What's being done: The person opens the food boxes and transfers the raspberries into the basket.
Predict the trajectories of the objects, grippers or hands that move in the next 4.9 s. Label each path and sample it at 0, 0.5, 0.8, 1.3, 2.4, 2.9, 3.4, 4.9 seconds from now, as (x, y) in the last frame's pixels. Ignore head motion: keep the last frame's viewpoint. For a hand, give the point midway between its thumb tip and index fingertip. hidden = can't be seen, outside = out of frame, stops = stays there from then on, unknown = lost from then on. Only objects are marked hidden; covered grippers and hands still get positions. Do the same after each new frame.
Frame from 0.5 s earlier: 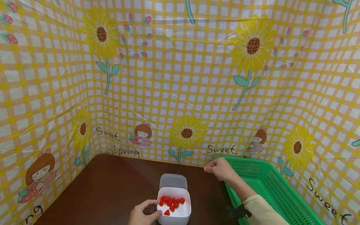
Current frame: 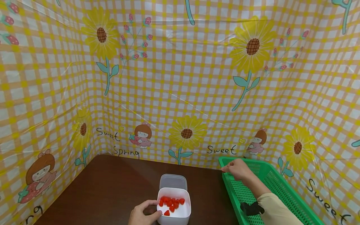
red raspberry: (223, 172) (236, 174) (240, 177) (246, 185) (247, 197) stops
right hand: (233, 170) (248, 171) (251, 173) (254, 181) (248, 176) (230, 170) (214, 171) (182, 195)

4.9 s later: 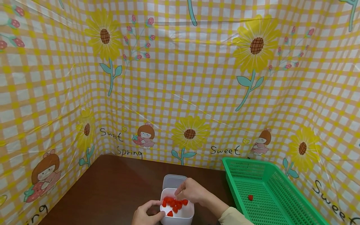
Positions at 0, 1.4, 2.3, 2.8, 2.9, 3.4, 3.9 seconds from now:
red raspberry: (170, 214) (169, 215) (167, 214) (167, 210) (168, 209) (173, 197) (187, 183)
right hand: (185, 196) (181, 213) (179, 214) (179, 210) (179, 208) (185, 196) (197, 183)

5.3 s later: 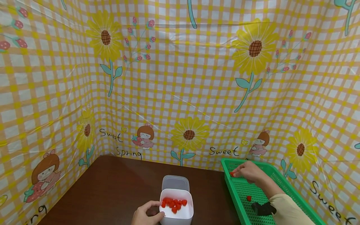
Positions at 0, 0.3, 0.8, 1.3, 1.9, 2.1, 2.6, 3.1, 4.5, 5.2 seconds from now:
red raspberry: (232, 174) (239, 177) (243, 185) (243, 189) (245, 191) (245, 194) (247, 195) (244, 200) stops
right hand: (241, 173) (248, 177) (253, 183) (254, 187) (255, 190) (256, 192) (258, 193) (252, 184) (211, 182) (192, 190)

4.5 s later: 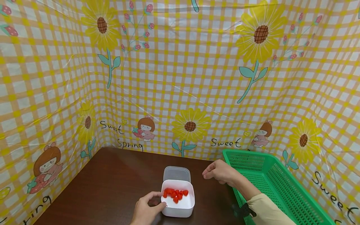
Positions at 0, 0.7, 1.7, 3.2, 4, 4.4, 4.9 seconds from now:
right hand: (213, 174) (194, 182) (181, 194) (176, 197) (175, 200) (176, 200) (176, 197)

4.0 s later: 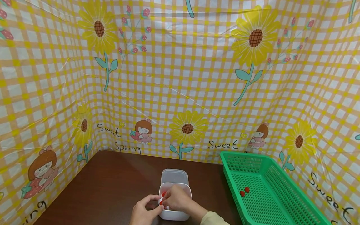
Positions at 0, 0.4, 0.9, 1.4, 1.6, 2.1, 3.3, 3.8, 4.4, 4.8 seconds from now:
red raspberry: (161, 203) (161, 203) (162, 201) (168, 195) (171, 190) (181, 181) (214, 167) (228, 166) (237, 172) (240, 179)
right hand: (173, 203) (173, 203) (174, 199) (178, 192) (181, 189) (190, 181) (223, 164) (236, 163) (250, 169) (253, 175)

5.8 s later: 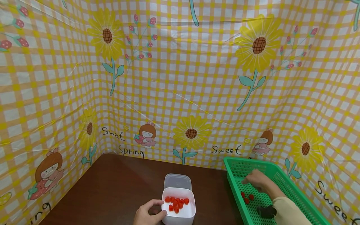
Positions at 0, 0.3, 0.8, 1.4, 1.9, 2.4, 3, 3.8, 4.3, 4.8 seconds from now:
right hand: (254, 181) (244, 177) (231, 171) (215, 176) (203, 180) (194, 189) (189, 197) (187, 211) unknown

